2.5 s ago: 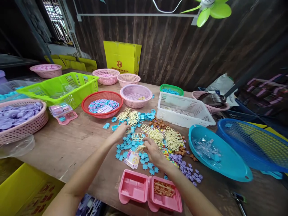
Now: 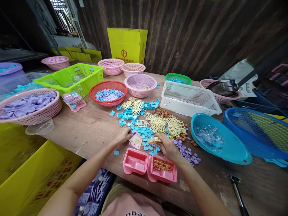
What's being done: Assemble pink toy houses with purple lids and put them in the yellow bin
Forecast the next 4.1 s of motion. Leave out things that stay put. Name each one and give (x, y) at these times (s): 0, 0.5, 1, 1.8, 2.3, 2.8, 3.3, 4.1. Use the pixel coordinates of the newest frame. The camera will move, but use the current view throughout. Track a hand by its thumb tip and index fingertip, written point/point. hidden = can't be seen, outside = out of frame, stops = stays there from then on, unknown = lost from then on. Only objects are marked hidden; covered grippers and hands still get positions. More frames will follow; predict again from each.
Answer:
pink toy house body: (136, 161) (136, 161) (136, 161) (136, 161) (136, 161) (133, 160) (137, 155) (133, 150)
pink toy house body: (162, 169) (162, 169) (162, 169) (162, 169) (162, 169) (162, 169) (162, 169) (173, 173)
bunch of cream plastic frames: (154, 140) (152, 142) (148, 145) (144, 144) (137, 154) (130, 156) (136, 152) (136, 152)
left hand: (131, 135)/(131, 136) (134, 141)/(133, 138) (139, 132)/(138, 135) (138, 134)/(136, 137) (124, 149)/(127, 139) (132, 157)/(132, 142) (134, 153)/(137, 145) (159, 178)/(166, 157)
right hand: (158, 142)/(153, 137) (155, 143)/(151, 140) (153, 143)/(146, 142) (149, 141)/(142, 141) (144, 157)/(140, 157) (134, 158)/(131, 147) (190, 158)/(187, 152) (202, 156)/(199, 151)

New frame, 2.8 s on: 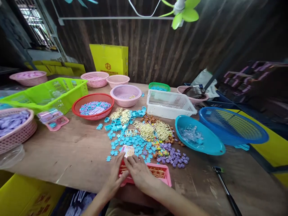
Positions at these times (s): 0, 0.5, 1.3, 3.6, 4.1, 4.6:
pink toy house body: (126, 174) (130, 167) (127, 162) stops
pink toy house body: (160, 175) (160, 175) (168, 178) hidden hidden hidden
purple slotted lid: (97, 111) (97, 111) (97, 111) (97, 111) (101, 123) (108, 147)
bunch of cream plastic frames: (123, 170) (128, 165) stops
left hand: (125, 171)/(124, 154) (127, 166)/(129, 156) (155, 187)/(159, 163) (72, 143)/(73, 137) unknown
right hand: (127, 172)/(123, 160) (180, 159)/(177, 154) (189, 155)/(186, 151) unknown

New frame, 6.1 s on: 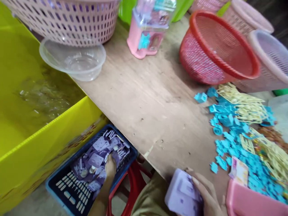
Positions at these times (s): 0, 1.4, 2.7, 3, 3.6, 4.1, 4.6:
purple slotted lid: (184, 194) outside outside outside outside outside outside
purple slotted lid: hidden (176, 172) outside outside outside stops
left hand: (112, 158)/(114, 153) (160, 166)/(174, 153) outside outside outside outside outside
right hand: (180, 203)/(191, 178) outside outside outside outside outside outside

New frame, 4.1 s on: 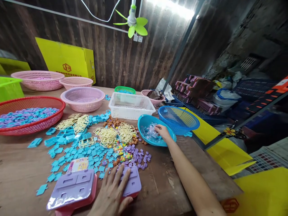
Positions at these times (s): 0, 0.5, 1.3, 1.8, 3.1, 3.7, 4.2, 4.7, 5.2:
pink toy house body: (77, 202) (77, 202) (77, 202) (77, 202) (77, 202) (85, 202) (82, 200) (79, 202) (67, 212)
pink toy house body: (131, 194) (127, 195) (129, 186) (129, 185) (135, 194) stops
purple slotted lid: (128, 181) (126, 181) (126, 167) (126, 166) (143, 183) stops
purple slotted lid: (72, 188) (72, 188) (72, 188) (72, 188) (72, 188) (80, 181) (78, 180) (77, 179) (68, 194)
clear plastic door: hidden (157, 175) (147, 183) (144, 178) (158, 200) stops
clear plastic door: hidden hidden hidden hidden (172, 170) (94, 196) (100, 188) hidden hidden
left hand: (130, 194)/(132, 170) (122, 191)/(122, 172) (125, 170)/(123, 164) (126, 169)/(123, 163) (90, 201)/(76, 184) (79, 186)/(81, 175) (77, 182)/(81, 175) (75, 182)/(80, 177) (61, 215)/(64, 185)
right hand: (153, 126)/(154, 128) (157, 166)/(158, 168) (146, 178)/(144, 175) (144, 169)/(143, 171) (165, 170)/(170, 170) (100, 180)/(102, 178) (104, 178)/(104, 175) (104, 182)/(102, 176) (150, 147)/(144, 142)

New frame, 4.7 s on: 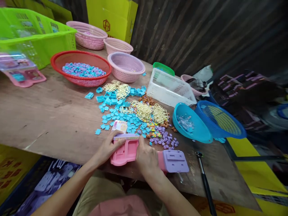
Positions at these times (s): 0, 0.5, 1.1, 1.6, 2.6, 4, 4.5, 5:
pink toy house body: (126, 152) (118, 155) stops
pink toy house body: (165, 164) (165, 164) (165, 164) (165, 164) (169, 167) (168, 165) (173, 171) (168, 168)
purple slotted lid: (176, 161) (176, 161) (176, 161) (176, 161) (171, 153) (169, 150) (175, 158) (178, 163)
purple slotted lid: (126, 137) (119, 144) (125, 147) stops
clear plastic door: (180, 178) (180, 178) (180, 178) (180, 178) hidden (175, 164) hidden hidden
small brown toy pieces: hidden hidden hidden hidden (187, 174) (174, 162) (166, 162) (154, 162)
left hand: (125, 138)/(124, 136) (113, 154)/(116, 137) (162, 126)/(161, 126) unknown
right hand: (143, 147)/(138, 142) (179, 136)/(173, 129) (173, 132)/(170, 130) (177, 136)/(173, 134) (190, 175)/(182, 167) (172, 165)/(173, 153) (172, 169)/(178, 162) (153, 167)/(154, 158)

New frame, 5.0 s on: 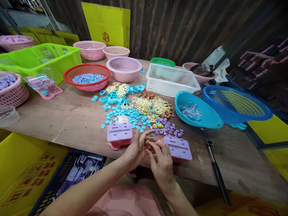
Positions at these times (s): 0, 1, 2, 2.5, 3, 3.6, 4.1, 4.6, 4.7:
pink toy house body: (120, 143) (122, 139) (124, 136) (123, 138) (121, 139) (120, 140) stops
purple slotted lid: (120, 132) (124, 125) (123, 124) (122, 126) (119, 126) (117, 130) stops
clear plastic door: hidden hidden (130, 133) (131, 135) (126, 137) (125, 139) (124, 141) hidden hidden
left hand: (139, 128)/(156, 132) (121, 128)/(121, 121) (120, 127)/(119, 122) (124, 132)/(118, 123) (121, 135)/(115, 123) (117, 138)/(115, 123) (117, 137)/(114, 123) (118, 144)/(116, 134) (129, 157)/(134, 151)
right hand: (148, 150)/(148, 142) (134, 137)/(125, 133) (129, 136)/(133, 129) (127, 138)/(132, 127) (135, 138)/(135, 126) (164, 129)/(159, 124) (156, 130)/(153, 130) (143, 126)/(141, 128) (141, 126)/(141, 128)

